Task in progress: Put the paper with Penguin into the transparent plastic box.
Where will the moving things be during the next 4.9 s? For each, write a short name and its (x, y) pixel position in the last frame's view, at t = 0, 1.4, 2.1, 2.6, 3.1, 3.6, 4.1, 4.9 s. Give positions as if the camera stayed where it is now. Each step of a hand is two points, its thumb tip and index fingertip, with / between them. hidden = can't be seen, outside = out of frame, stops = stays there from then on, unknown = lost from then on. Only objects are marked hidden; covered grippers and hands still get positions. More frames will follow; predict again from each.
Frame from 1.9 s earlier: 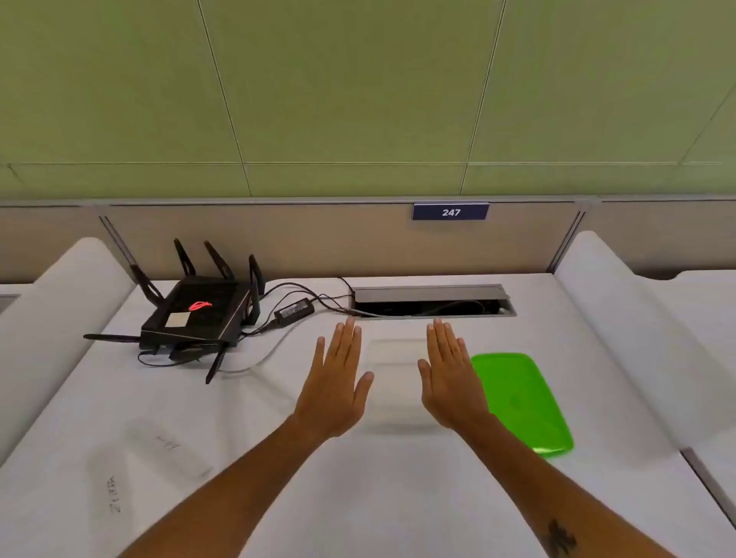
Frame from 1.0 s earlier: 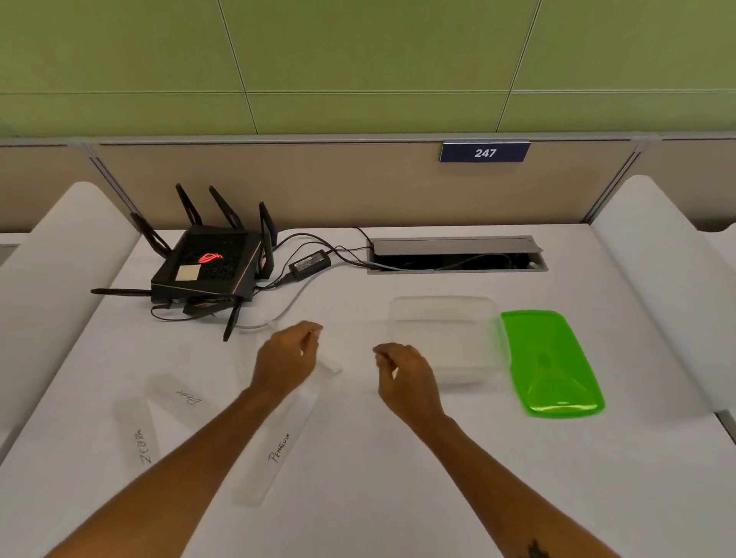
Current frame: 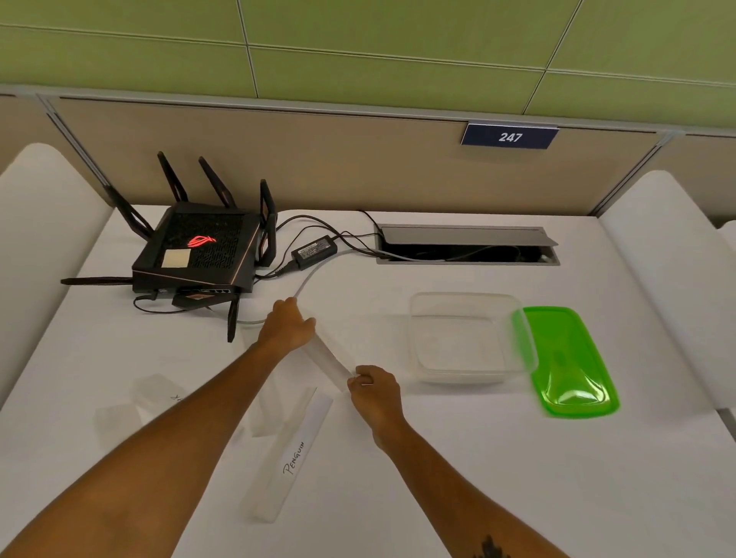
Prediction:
folded paper name strip with no visible word: (330, 360) (517, 313) (489, 322) (475, 327) (460, 334) stops
paper strip labeled Penguin: (292, 454) (292, 454) (292, 454) (292, 454) (292, 454) (292, 454) (294, 467) (306, 461)
left hand: (314, 319)/(294, 302) (464, 304)/(448, 305) (467, 310)/(448, 310) (466, 322)/(453, 320) (458, 325)/(456, 316) (352, 447)/(357, 438) (268, 540)/(245, 528) (284, 513)/(256, 499)
right hand: (356, 383)/(350, 381) (537, 326)/(536, 315) (506, 329)/(512, 317) (498, 333)/(499, 320) (496, 323)/(494, 312) (389, 357)/(381, 345) (329, 418)/(327, 388) (336, 413)/(340, 388)

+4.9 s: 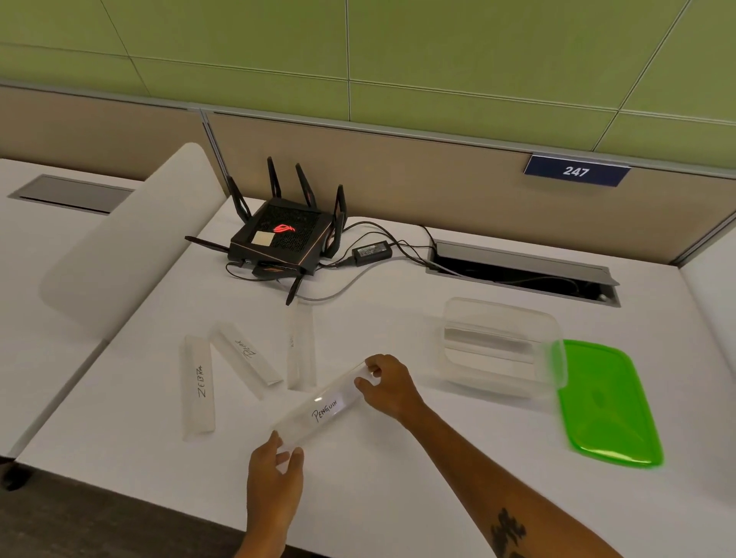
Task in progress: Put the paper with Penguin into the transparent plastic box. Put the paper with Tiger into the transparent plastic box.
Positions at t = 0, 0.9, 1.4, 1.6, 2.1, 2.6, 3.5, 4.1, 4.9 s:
paper strip labeled Penguin: (324, 408) (474, 321) (507, 329) (504, 330) (499, 332) (492, 344) stops
paper strip labeled Tiger: (301, 346) (301, 346) (301, 346) (301, 346) (301, 346) (301, 346) (301, 346) (300, 348) (329, 356)
left hand: (298, 446)/(279, 430) (426, 345)/(413, 307) (458, 344)/(457, 308) (458, 343)/(456, 308) (458, 347)/(451, 316) (453, 330)/(451, 309) (284, 325)/(278, 303) (276, 324)/(288, 295) (285, 343)/(297, 313)
right hand: (358, 381)/(367, 364) (526, 315)/(532, 311) (555, 338)/(565, 326) (551, 345)/(558, 331) (543, 344)/(549, 328) (534, 343)/(543, 328) (315, 395)/(321, 385) (285, 387)/(289, 389) (354, 383)/(354, 381)

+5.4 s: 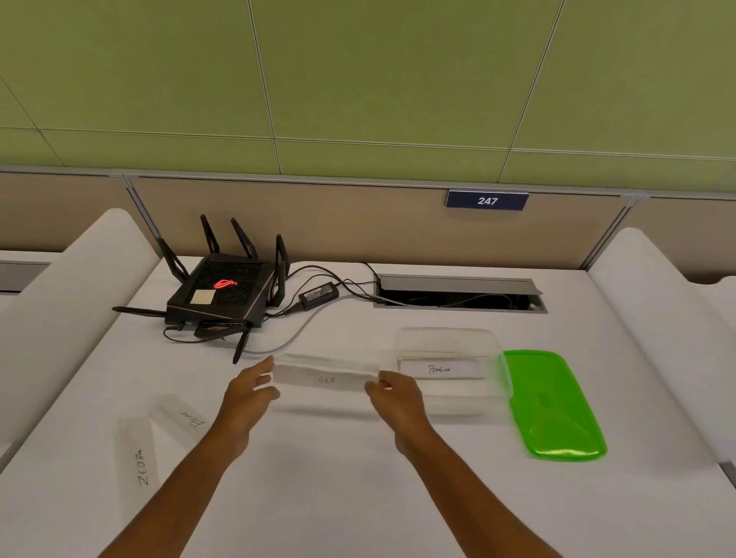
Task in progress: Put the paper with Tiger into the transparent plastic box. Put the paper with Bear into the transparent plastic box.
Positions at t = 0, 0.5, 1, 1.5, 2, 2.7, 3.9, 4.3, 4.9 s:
paper strip labeled Tiger: (325, 377) (428, 353) (448, 367) (443, 380) (442, 396) hidden (442, 394) stops
paper strip labeled Bear: (184, 420) (184, 420) (184, 420) (184, 420) (184, 420) (184, 420) (188, 426) (190, 425) (240, 426)
left hand: (275, 394)/(273, 361) (385, 376)/(380, 340) (418, 386)/(407, 348) (411, 395)/(401, 361) (417, 398)/(404, 379) (347, 389)/(348, 364) (144, 429)/(147, 395) (148, 422)/(152, 392) (186, 435)/(197, 411)
right hand: (370, 390)/(371, 386) (476, 351)/(485, 345) (499, 363)/(509, 358) (481, 379)/(495, 376) (479, 373)/(494, 394) (431, 372)/(436, 355) (206, 456)/(212, 454) (205, 453)/(214, 454) (281, 428)/(284, 432)

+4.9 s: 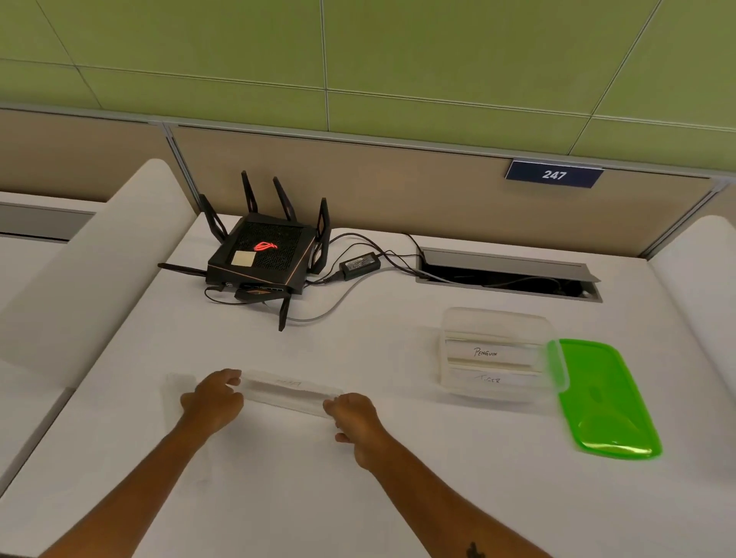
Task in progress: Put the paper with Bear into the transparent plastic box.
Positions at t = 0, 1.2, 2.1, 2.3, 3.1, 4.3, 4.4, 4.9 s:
paper strip labeled Bear: (285, 394) (375, 419) (383, 413) (382, 412) (388, 416) (438, 366) (454, 356) (498, 351)
left hand: (234, 398)/(243, 375) (340, 437)/(341, 426) (389, 378)/(391, 364) (400, 373)/(400, 350) (355, 374)/(355, 367) (390, 347)/(388, 340) (410, 338)/(405, 331) (453, 357)/(454, 333)
right hand: (329, 401)/(331, 404) (399, 417)/(413, 403) (374, 477)/(369, 475) (377, 477)/(372, 475) (426, 450)/(430, 442) (494, 377)/(500, 362) (512, 369)/(519, 355) (553, 352)/(558, 341)

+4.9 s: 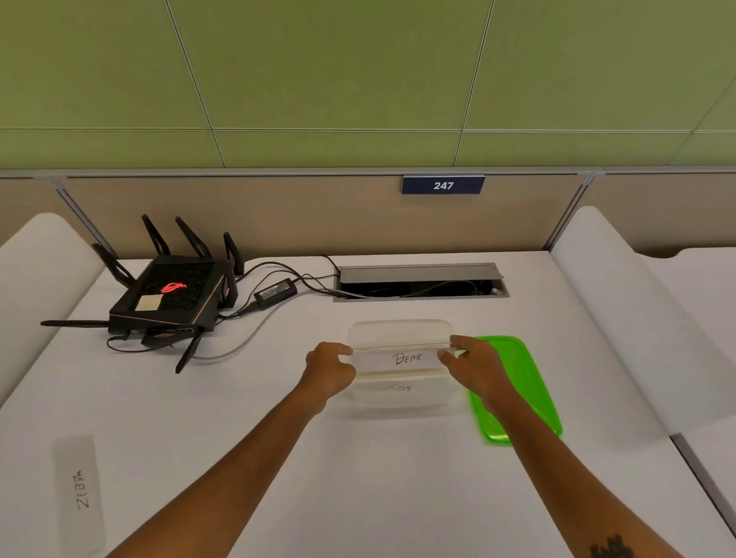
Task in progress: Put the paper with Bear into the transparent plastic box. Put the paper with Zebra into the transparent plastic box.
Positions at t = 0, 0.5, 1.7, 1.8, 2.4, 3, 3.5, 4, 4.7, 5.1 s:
paper strip labeled Bear: (400, 359) (403, 368) (407, 387) stops
paper strip labeled Zebra: (79, 492) (79, 492) (79, 492) (79, 492) (79, 492) (75, 493) (122, 488) (150, 485) (154, 480) (173, 472)
left hand: (345, 373)/(350, 348) (353, 385)/(353, 363) (248, 424)/(254, 408) (207, 447)/(216, 432) (45, 464)/(41, 437) (57, 457)/(55, 436) (128, 440)/(135, 418) (121, 457)/(117, 442) (162, 539)/(134, 544) (171, 528)/(143, 527)
right hand: (440, 354)/(449, 341) (436, 371)/(449, 343) (335, 398)/(336, 374) (287, 435)/(287, 408) outside outside/(69, 541) outside/(92, 552) (167, 486)/(179, 472) (179, 453)/(181, 406) (193, 436)/(209, 398)

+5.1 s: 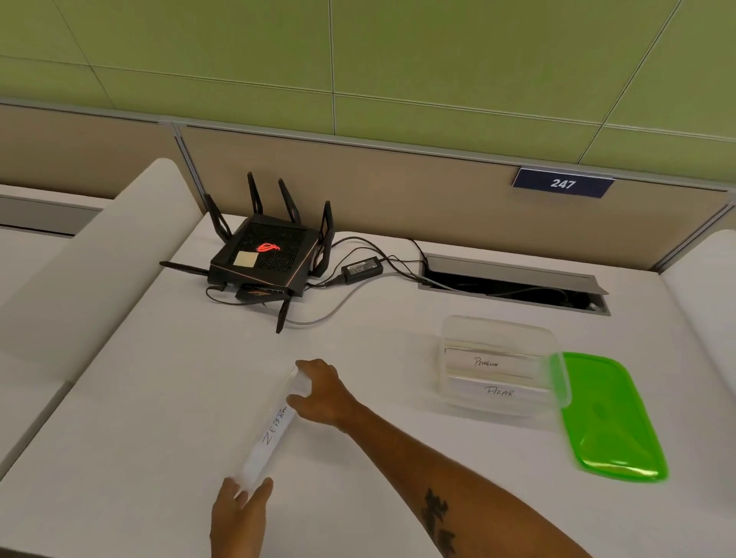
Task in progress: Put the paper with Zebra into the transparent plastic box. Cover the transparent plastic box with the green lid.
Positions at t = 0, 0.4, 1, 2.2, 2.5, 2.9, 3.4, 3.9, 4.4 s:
paper strip labeled Zebra: (274, 428) (333, 402) (484, 340) (502, 361) stops
green plastic lid: (609, 415) (609, 415) (609, 415) (609, 415) (609, 415) (609, 415) (605, 415) (621, 376) (595, 341)
left hand: (272, 481)/(242, 473) (321, 445)/(282, 424) (456, 371)/(427, 332) (471, 368)/(449, 333) (471, 372)/(449, 337) (467, 412)/(436, 368) (472, 467)/(453, 419) (502, 445)/(519, 420) (536, 343)/(522, 298)
right hand: (292, 398)/(304, 363) (364, 387)/(375, 353) (521, 349)/(537, 321) (531, 369)/(544, 349) (556, 378)/(572, 354) (573, 431)/(592, 414) (584, 487)/(594, 482) (685, 434)/(682, 426) outside

